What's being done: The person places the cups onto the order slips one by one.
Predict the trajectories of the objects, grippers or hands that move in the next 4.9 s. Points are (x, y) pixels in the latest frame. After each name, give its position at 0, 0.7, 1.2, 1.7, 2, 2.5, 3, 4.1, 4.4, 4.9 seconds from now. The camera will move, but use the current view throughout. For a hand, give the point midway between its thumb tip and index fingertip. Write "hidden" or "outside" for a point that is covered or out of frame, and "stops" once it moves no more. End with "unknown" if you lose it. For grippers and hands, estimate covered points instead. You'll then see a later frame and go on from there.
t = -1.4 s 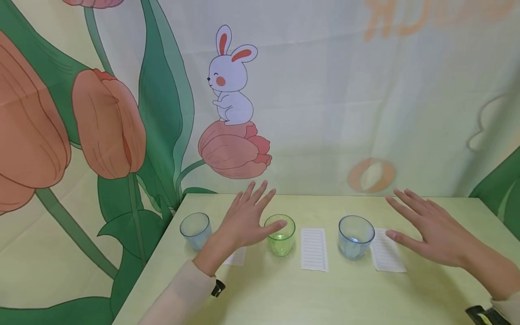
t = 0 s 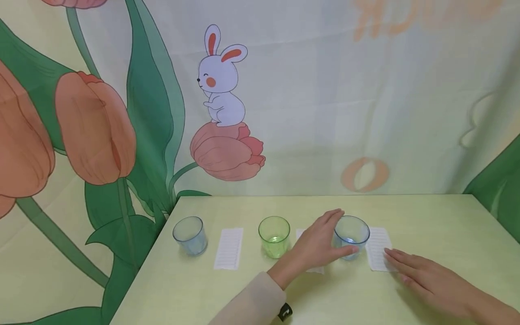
translucent blue cup: (351, 237) (352, 237) (350, 238) (351, 238) (351, 237) (351, 237) (364, 232) (385, 233) stops
left hand: (342, 223) (347, 224) (347, 225) (347, 226) (347, 226) (346, 225) (359, 220) (378, 220) stops
right hand: (380, 259) (381, 270) stops

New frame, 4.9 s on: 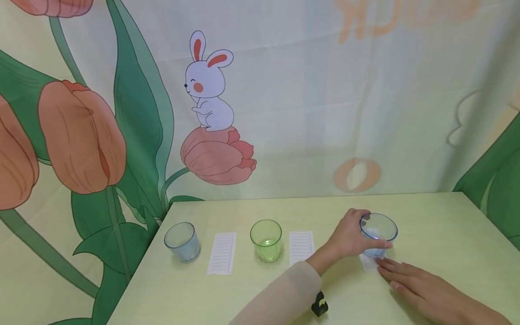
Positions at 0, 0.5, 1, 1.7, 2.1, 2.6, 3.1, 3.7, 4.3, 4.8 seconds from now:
left hand: (370, 222) (370, 223) (370, 223) (369, 223) (369, 223) (362, 221) (317, 219) (267, 221) (265, 227) (265, 227)
right hand: (373, 267) (373, 266) (373, 267) (373, 267) (372, 267) (371, 266) (353, 264) (320, 265) (307, 270) (307, 270)

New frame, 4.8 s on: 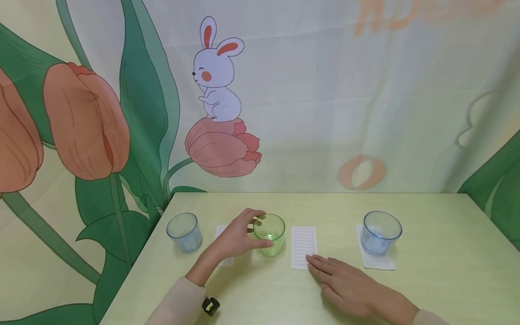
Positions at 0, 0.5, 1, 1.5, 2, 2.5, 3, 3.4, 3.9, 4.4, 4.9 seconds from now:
translucent green cup: (269, 235) (270, 234) (270, 234) (269, 235) (270, 234) (270, 234) (292, 231) (301, 231) (304, 231) stops
left hand: (269, 222) (268, 222) (268, 223) (268, 223) (269, 223) (270, 223) (288, 219) (298, 220) stops

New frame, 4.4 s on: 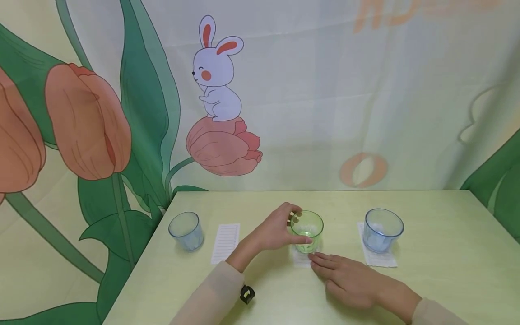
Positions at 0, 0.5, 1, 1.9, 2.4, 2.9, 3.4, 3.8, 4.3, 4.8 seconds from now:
left hand: (302, 220) (302, 219) (302, 219) (302, 219) (302, 219) (302, 219) (293, 214) (261, 200) (218, 195) (193, 207)
right hand: (312, 262) (312, 262) (313, 262) (313, 262) (313, 262) (313, 260) (311, 262) (297, 264) (272, 253) (245, 250)

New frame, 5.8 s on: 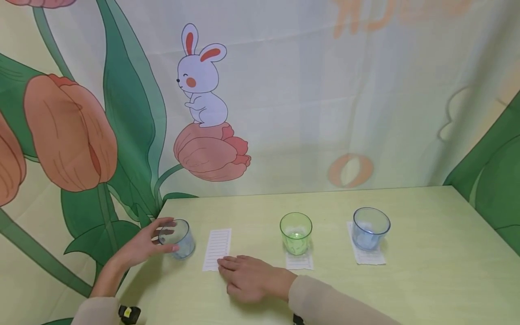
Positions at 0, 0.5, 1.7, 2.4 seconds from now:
translucent blue cup: (177, 238) (176, 239) (208, 237) (212, 237)
left hand: (183, 225) (182, 227) (212, 224) (217, 224)

